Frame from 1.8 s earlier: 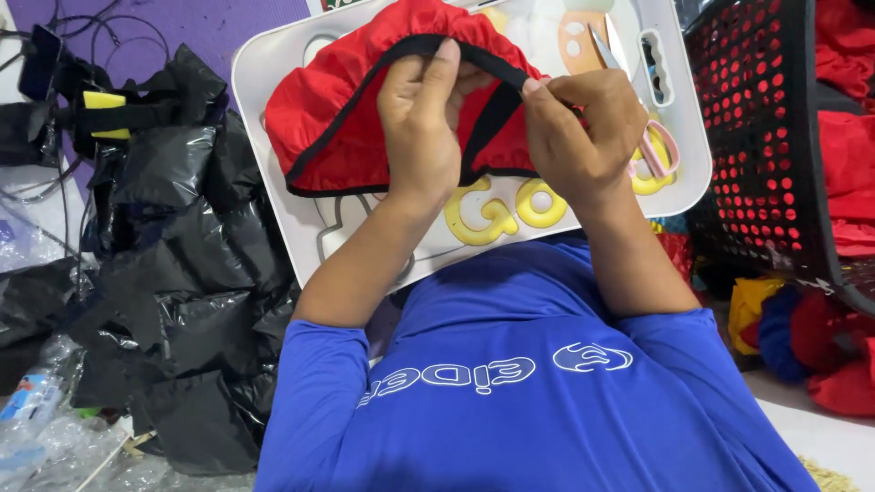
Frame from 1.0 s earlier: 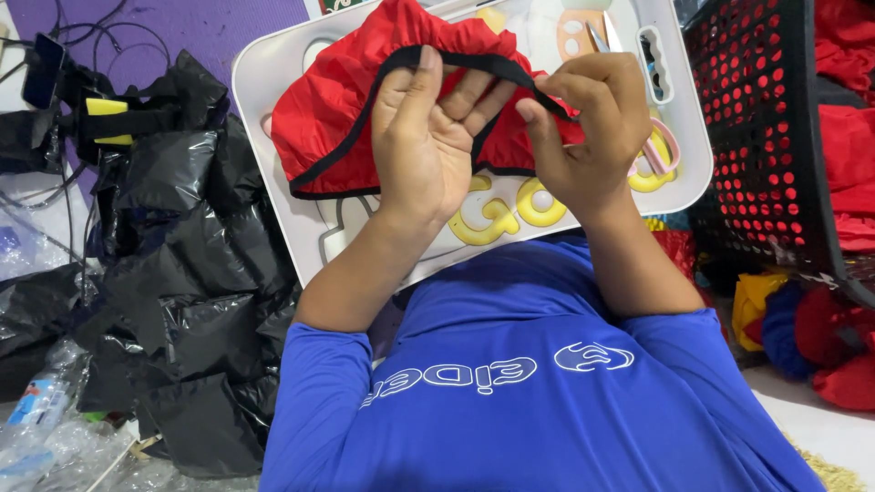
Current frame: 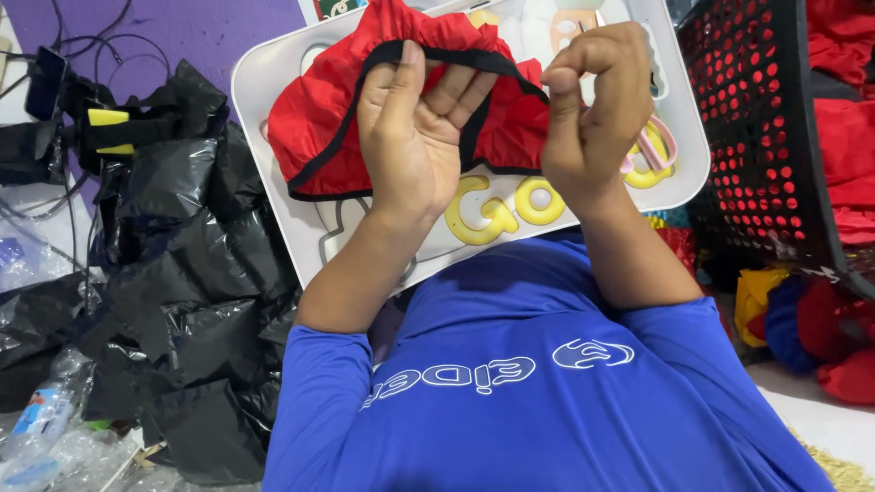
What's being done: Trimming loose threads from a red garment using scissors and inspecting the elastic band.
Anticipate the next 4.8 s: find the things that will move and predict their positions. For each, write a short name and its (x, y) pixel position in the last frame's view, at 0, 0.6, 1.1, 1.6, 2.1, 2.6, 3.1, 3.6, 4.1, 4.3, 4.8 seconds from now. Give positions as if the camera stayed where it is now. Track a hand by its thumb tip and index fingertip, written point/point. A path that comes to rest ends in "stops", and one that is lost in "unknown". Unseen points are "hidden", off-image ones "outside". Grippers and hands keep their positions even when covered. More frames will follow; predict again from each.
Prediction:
red garment with black elastic trim: (372, 96) (368, 95) (367, 98) (371, 96) (391, 85) (374, 98) (373, 99) (368, 95) (432, 98) (430, 97) (445, 91)
left hand: (412, 51)/(428, 60) (406, 54)/(414, 66) (412, 55)/(428, 54) (399, 71)/(435, 27) (391, 65)/(416, 44) (465, 76)/(450, 47) (469, 76)/(451, 53) (439, 42)/(434, 74) (321, 18)/(363, 45) (335, 25)/(376, 56) (505, 124)/(478, 123)
right hand: (566, 67)/(558, 75) (559, 66)/(546, 80) (547, 71)/(542, 76) (495, 87)/(477, 90) (695, 140)/(663, 142) (508, 95)/(527, 68) (514, 101)/(544, 112) (544, 81)/(546, 93) (612, 68)/(611, 77) (598, 73)/(592, 52) (614, 49)/(610, 47)

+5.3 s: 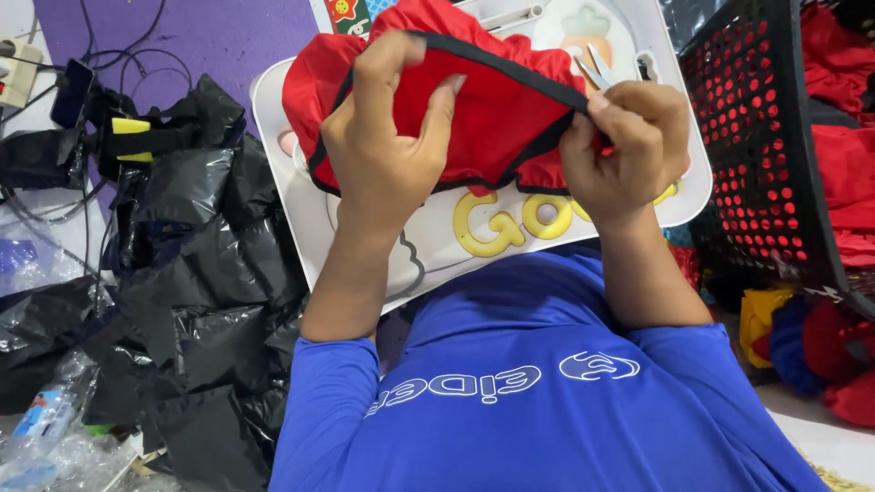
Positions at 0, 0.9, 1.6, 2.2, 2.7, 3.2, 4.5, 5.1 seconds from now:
red garment with black elastic trim: (465, 102) (437, 119) (435, 137) (432, 137) (416, 132) (418, 130) (434, 135) (440, 147)
left hand: (450, 79)/(416, 55) (387, 85)/(370, 82) (418, 85)/(408, 95) (432, 94)/(426, 98) (437, 96)/(428, 94) (448, 87)/(437, 90) (441, 90)/(455, 70) (466, 107)/(482, 88)
right hand: (599, 104)/(599, 106) (583, 139)/(583, 147) (507, 181)/(502, 160) (479, 68)/(478, 74) (453, 115)/(477, 69) (481, 78)/(491, 70) (476, 108)/(496, 87) (499, 69)/(506, 86)

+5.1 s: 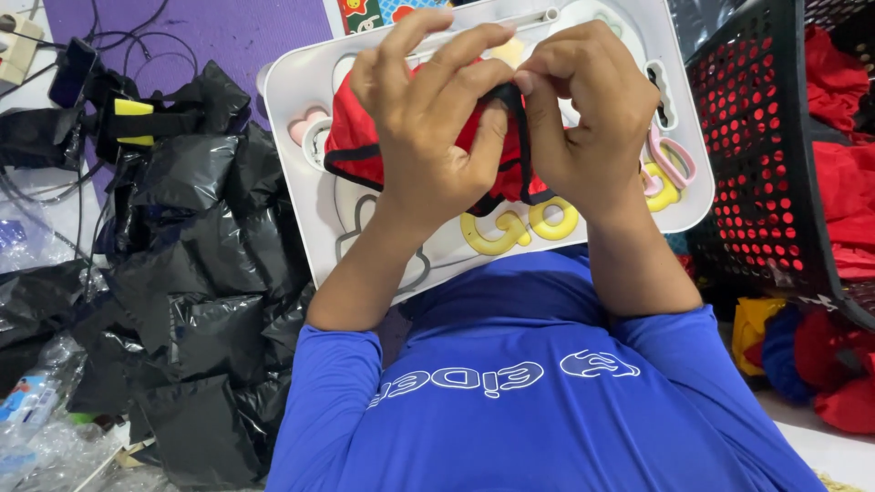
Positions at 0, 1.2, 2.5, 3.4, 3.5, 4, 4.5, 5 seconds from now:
red garment with black elastic trim: (465, 137) (489, 143) (482, 148) (485, 148) (486, 147) (489, 151) (493, 151) (496, 146)
pink-handled scissors: (660, 148) (636, 118) (668, 125) (573, 150) (572, 149) (571, 153) (581, 148) (584, 148)
left hand: (493, 98)/(510, 80) (494, 79)/(505, 72) (471, 71)/(492, 71) (485, 82)/(493, 74) (485, 86)/(486, 75) (491, 92)/(497, 86) stops
right hand: (530, 61)/(535, 78) (651, 156)/(667, 148) (667, 173)/(668, 142) (559, 241)/(590, 185) (559, 242)/(588, 190) (556, 236)/(595, 192) (563, 214)/(609, 194) (565, 208)/(611, 192)

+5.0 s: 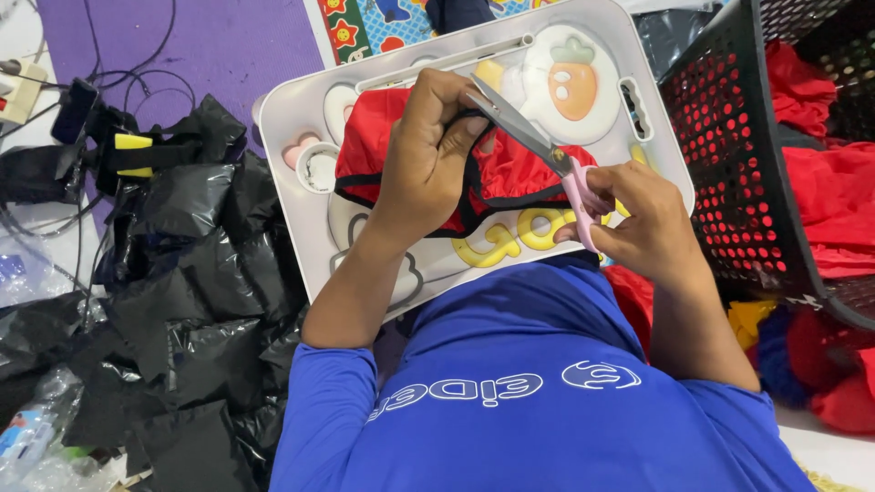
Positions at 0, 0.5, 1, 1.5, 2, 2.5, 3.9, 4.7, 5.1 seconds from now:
red garment with black elastic trim: (479, 164) (478, 168) (463, 166) (458, 166) (468, 170) (456, 161) (444, 164) (433, 151) (450, 155)
pink-handled scissors: (562, 163) (578, 156) (634, 125) (631, 138) (626, 155) stops
left hand: (477, 114)/(475, 115) (477, 115)/(476, 116) (449, 115)/(479, 96) (447, 119)/(460, 101) (465, 123)/(472, 113) (411, 91)/(427, 111) (378, 82)/(361, 83) (294, 70)/(316, 89) (328, 70)/(354, 93)
right hand: (551, 220)/(593, 203) (562, 225)/(601, 197) (657, 160)/(662, 154) (652, 164)/(669, 183) (592, 158)/(623, 142) (565, 138)/(553, 134) (541, 116)/(552, 113) (598, 54)/(591, 75) (615, 73)/(631, 78)

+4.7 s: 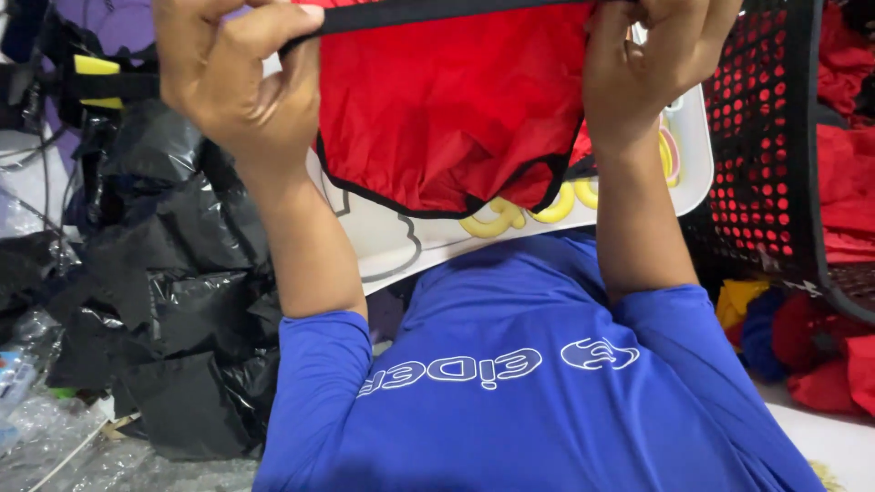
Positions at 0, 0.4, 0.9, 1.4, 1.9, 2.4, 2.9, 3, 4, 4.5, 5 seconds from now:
red garment with black elastic trim: (444, 102) (462, 109) (453, 98) (393, 20) (434, 17) (470, 58) (472, 71) (472, 66) (466, 127) (493, 130) (445, 157)
left hand: outside/(309, 14) outside/(356, 22) (298, 2)/outside outside outside (352, 116)/(373, 92) (403, 138)/(423, 119) (414, 139)/(432, 123) (432, 140)/(439, 132) (420, 129)/(439, 146) unknown
right hand: outside/(635, 23) (659, 23)/(679, 31) (610, 9)/(600, 18) unknown

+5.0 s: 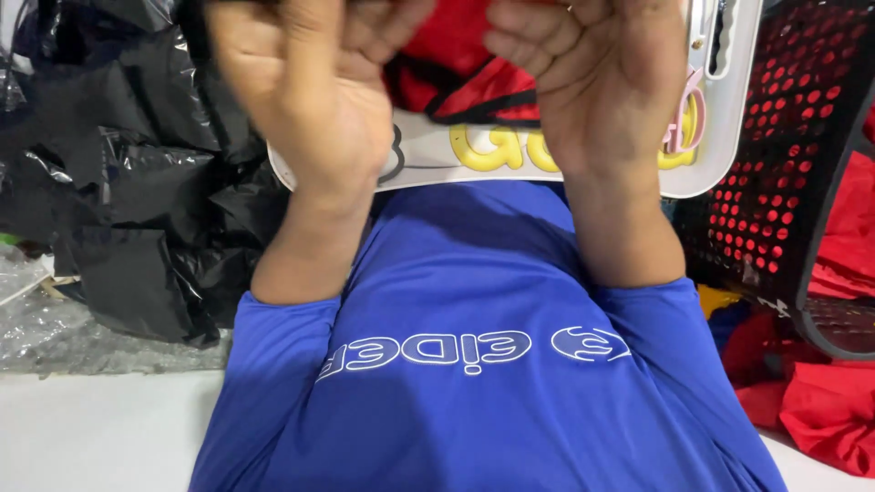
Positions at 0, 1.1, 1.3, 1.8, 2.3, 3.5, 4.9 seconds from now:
red garment with black elastic trim: (451, 55) (471, 45) (477, 49) (483, 59) (483, 69) hidden (471, 40)
right hand: outside (592, 42)/(577, 33) (539, 55)/(559, 32) (588, 35)/(603, 20) (586, 34)/(611, 13) unknown

